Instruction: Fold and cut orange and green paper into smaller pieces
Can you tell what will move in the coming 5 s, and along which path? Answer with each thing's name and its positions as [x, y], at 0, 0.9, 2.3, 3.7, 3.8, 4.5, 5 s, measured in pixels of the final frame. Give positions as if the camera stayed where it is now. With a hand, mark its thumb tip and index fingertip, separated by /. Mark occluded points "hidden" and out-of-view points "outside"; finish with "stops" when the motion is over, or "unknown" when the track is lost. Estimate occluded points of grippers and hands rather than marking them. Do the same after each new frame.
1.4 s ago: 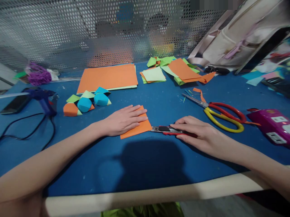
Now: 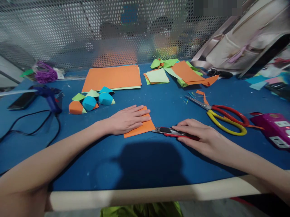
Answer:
red and black utility knife: [175, 133] [176, 138] [168, 141] [151, 145] [150, 145] [142, 146] [156, 136]
right hand: [182, 136]/[170, 130] [184, 142]/[174, 134] [176, 144]/[167, 136] [164, 147]/[154, 140] [162, 147]/[153, 140] [158, 147]/[149, 141] [174, 140]/[164, 131]

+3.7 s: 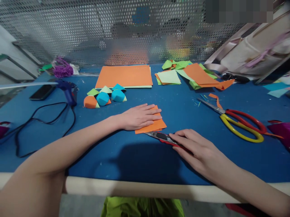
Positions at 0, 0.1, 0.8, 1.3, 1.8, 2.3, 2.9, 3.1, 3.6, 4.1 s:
red and black utility knife: [169, 140] [167, 139] [160, 139] [178, 130] [188, 104] [193, 105] [199, 106] [202, 107] stops
small folded orange paper: [152, 122] [152, 121] [151, 122] [150, 121] [152, 119] [148, 118] [146, 94] [141, 88] [136, 86] [141, 87]
left hand: [152, 122]/[160, 117] [152, 122]/[160, 117] [152, 122]/[161, 117] [152, 122]/[161, 117] [153, 120]/[152, 120] [137, 92]/[140, 94] [138, 88]/[144, 90] [137, 92]/[141, 89] [131, 90]/[134, 87] [135, 89]/[138, 88]
right hand: [176, 144]/[166, 137] [174, 144]/[165, 137] [169, 144]/[160, 137] [188, 138]/[178, 128] [182, 108]/[178, 103] [155, 117]/[153, 107] [153, 95]/[153, 87] [148, 91]/[152, 93] [148, 94]/[152, 99] [150, 92]/[152, 98]

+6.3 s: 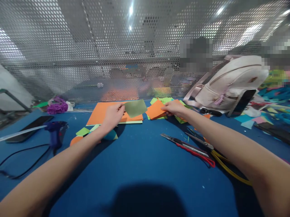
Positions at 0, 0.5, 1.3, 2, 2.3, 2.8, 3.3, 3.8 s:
small folded orange paper: [156, 110] [154, 112] [150, 112] [147, 113] [147, 113] [147, 113] hidden hidden
small light green paper square: [135, 108] [129, 102] [135, 108] [154, 106] [158, 110] [156, 111] [159, 112] [159, 112]
left hand: [123, 106]/[125, 110] [121, 106]/[123, 110] [126, 110]/[127, 114] [139, 125]/[142, 124] [139, 130]/[140, 131] [127, 134]/[128, 135] [120, 134]/[119, 135] [121, 126]/[124, 126]
right hand: [159, 108]/[160, 107] [158, 110]/[160, 107] [143, 109]/[145, 106] [154, 109]/[155, 105] [157, 107]/[158, 105] [156, 104]/[157, 100] [142, 122]/[138, 120] [137, 119]/[138, 122]

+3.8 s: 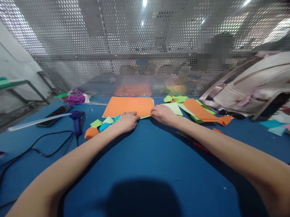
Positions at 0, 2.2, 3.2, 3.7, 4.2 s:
large light green paper sheet: [143, 118] [174, 184] [166, 177] stops
left hand: [136, 121]/[138, 120] [145, 138]/[145, 140] [131, 154]/[133, 162] [129, 152]/[133, 157] [162, 121]/[159, 116]

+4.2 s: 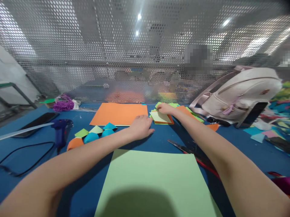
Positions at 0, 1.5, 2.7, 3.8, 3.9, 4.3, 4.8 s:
large light green paper sheet: [155, 186] [155, 186] [155, 186] [160, 187] [160, 189] [163, 191] [153, 174]
left hand: [153, 130]/[150, 124] [154, 121]/[156, 118] [144, 135]/[148, 136] [122, 171]/[122, 156] [122, 168]/[121, 153] [122, 164]/[124, 152] [112, 149]/[113, 146]
right hand: [155, 112]/[155, 109] [168, 123]/[166, 119] [185, 150]/[184, 150] [176, 162]/[173, 150] [176, 162]/[175, 152] [174, 166]/[173, 162] [182, 146]/[183, 131]

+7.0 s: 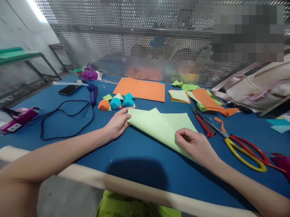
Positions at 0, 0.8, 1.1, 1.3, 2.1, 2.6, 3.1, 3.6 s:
large light green paper sheet: [164, 129] [173, 132] [173, 133] [174, 132] [173, 136] [174, 135] [174, 137] [169, 134]
left hand: [133, 117]/[136, 108] [134, 123]/[134, 121] [132, 131]/[135, 135] [137, 131]/[135, 138] [131, 137]/[129, 144] [131, 139]/[130, 143] [130, 138]/[128, 144] [131, 143]/[137, 142]
right hand: [176, 135]/[177, 142] [183, 138]/[182, 141] [189, 142]/[186, 144] [190, 144]/[186, 145] [182, 133]/[181, 132] [186, 136]/[182, 138] [185, 139]/[182, 139] [187, 150]/[181, 147]

